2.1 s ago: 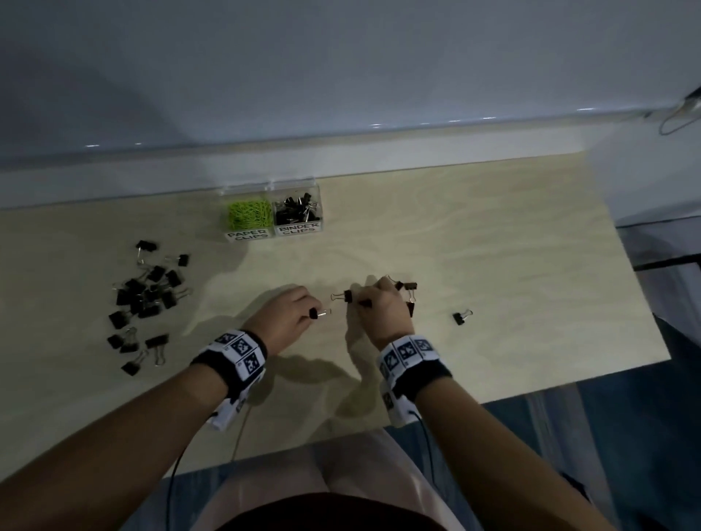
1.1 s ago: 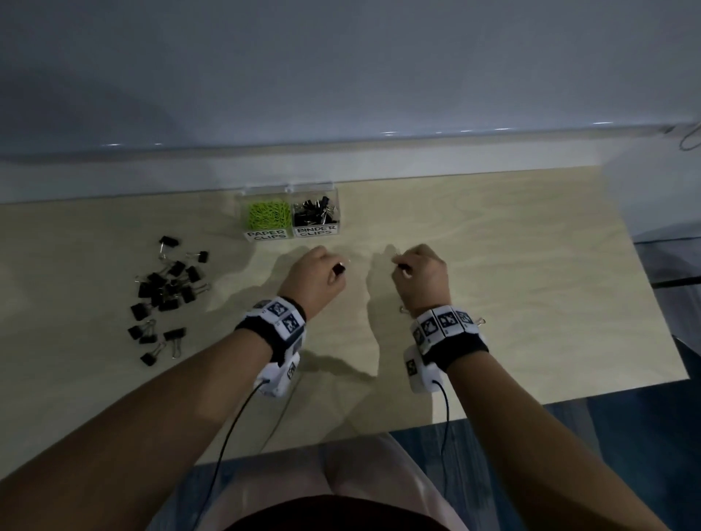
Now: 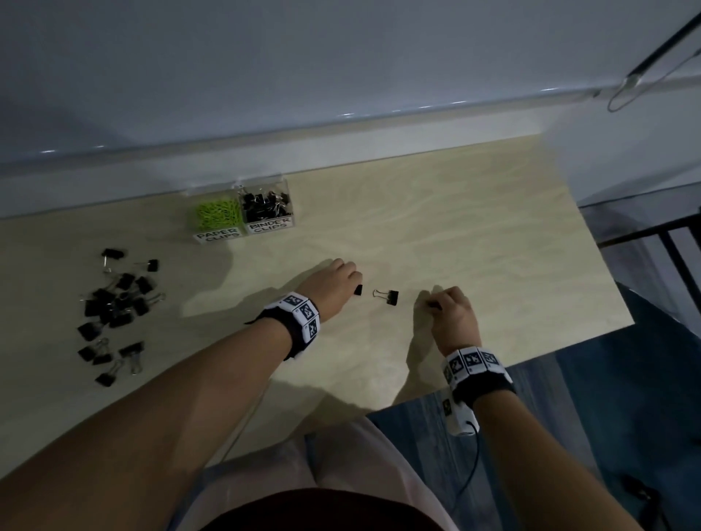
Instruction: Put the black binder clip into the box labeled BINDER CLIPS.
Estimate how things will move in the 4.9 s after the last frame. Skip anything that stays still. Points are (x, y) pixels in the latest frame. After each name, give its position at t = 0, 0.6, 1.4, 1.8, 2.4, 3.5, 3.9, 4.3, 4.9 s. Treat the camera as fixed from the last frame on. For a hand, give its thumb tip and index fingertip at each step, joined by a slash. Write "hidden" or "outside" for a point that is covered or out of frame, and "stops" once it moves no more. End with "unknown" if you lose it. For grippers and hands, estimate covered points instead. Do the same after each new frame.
black binder clip: (434, 304) (375, 302) hidden hidden hidden hidden hidden hidden hidden
black binder clip: (357, 290) (260, 211) hidden hidden hidden hidden hidden hidden hidden
black binder clip: (112, 255) (112, 255) (112, 255) (112, 255) (112, 255) (112, 255) (110, 264) (108, 272) hidden
black binder clip: hidden hidden hidden hidden hidden hidden (156, 304) (156, 307) (219, 310)
left hand: (337, 287)/(352, 285) (261, 218)/(260, 205) (111, 327)/(101, 303) (120, 329)/(115, 320) (118, 321)/(127, 318) (242, 201)/(262, 187) (108, 255)/(117, 236) (114, 276)/(115, 275) (116, 312)/(124, 301)
right hand: (439, 314)/(431, 305) (372, 307)/(374, 301) (170, 261)/(146, 257) (177, 269)/(171, 269) (166, 296)/(163, 286) (217, 316)/(213, 304) (220, 309)/(218, 300) (163, 312)/(156, 298) (222, 313)/(224, 302)

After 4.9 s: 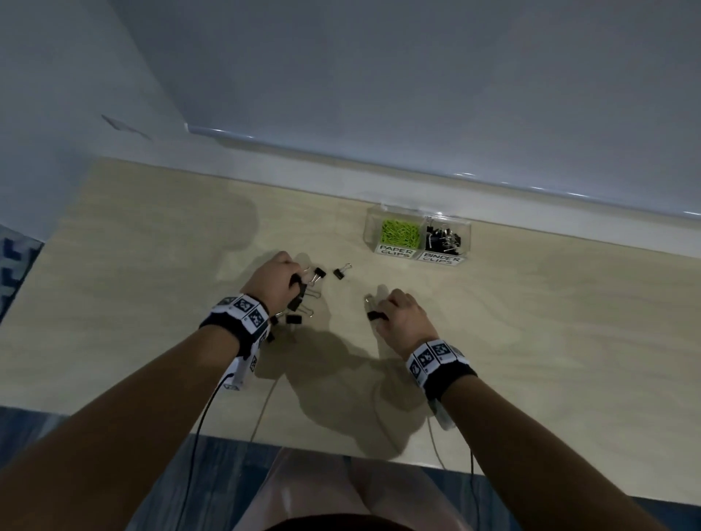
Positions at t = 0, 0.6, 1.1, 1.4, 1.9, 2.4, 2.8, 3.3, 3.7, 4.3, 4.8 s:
black binder clip: hidden hidden (416, 316) (384, 318) (379, 321) hidden hidden hidden hidden hidden hidden
black binder clip: hidden hidden hidden (382, 293) (382, 293) (380, 288) (451, 287) (449, 235) hidden hidden hidden
black binder clip: hidden hidden hidden hidden (309, 316) (315, 311) (391, 262) hidden hidden hidden hidden
black binder clip: hidden hidden hidden (341, 271) (341, 271) (341, 271) (341, 271) (341, 271) (333, 273) (324, 274) hidden
left hand: (296, 283)/(300, 276) (432, 230)/(437, 227) (410, 259)/(417, 254) (334, 311)/(344, 303) (317, 333)/(310, 314) (318, 327)/(316, 313) (391, 276)/(393, 264) (409, 253)/(410, 242) (273, 310)/(273, 307) (256, 324)/(267, 316) (292, 349)/(301, 325)
right hand: (379, 319)/(379, 309) (457, 231)/(463, 220) (414, 325)/(409, 314) (391, 326)/(387, 316) (375, 326)/(375, 322) (386, 299)/(373, 293) (445, 290)/(444, 285) (461, 243)/(448, 234) (343, 277)/(333, 264) (332, 277)/(319, 274) (357, 298)/(351, 294)

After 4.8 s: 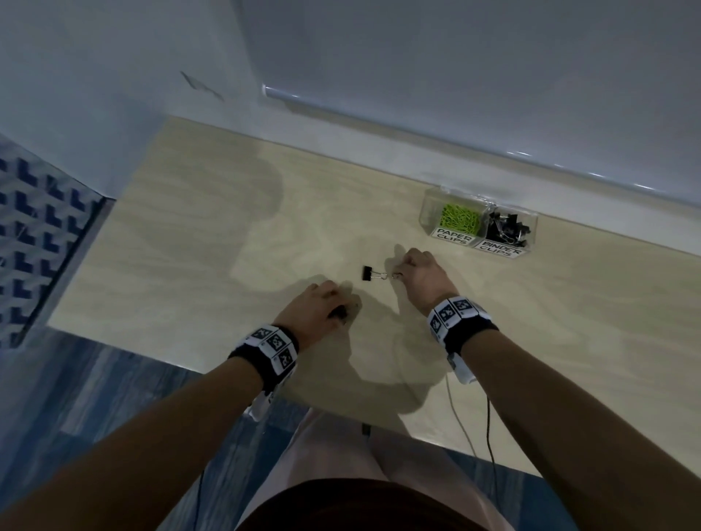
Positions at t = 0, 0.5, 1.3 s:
black binder clip: (369, 274) (400, 277) (452, 283)
black binder clip: (340, 312) (350, 326) (355, 328)
left hand: (341, 320)/(350, 299) (341, 316)/(341, 304) (363, 334)/(357, 305)
right hand: (408, 279)/(402, 275) (368, 279)/(361, 274) (453, 290)/(447, 285)

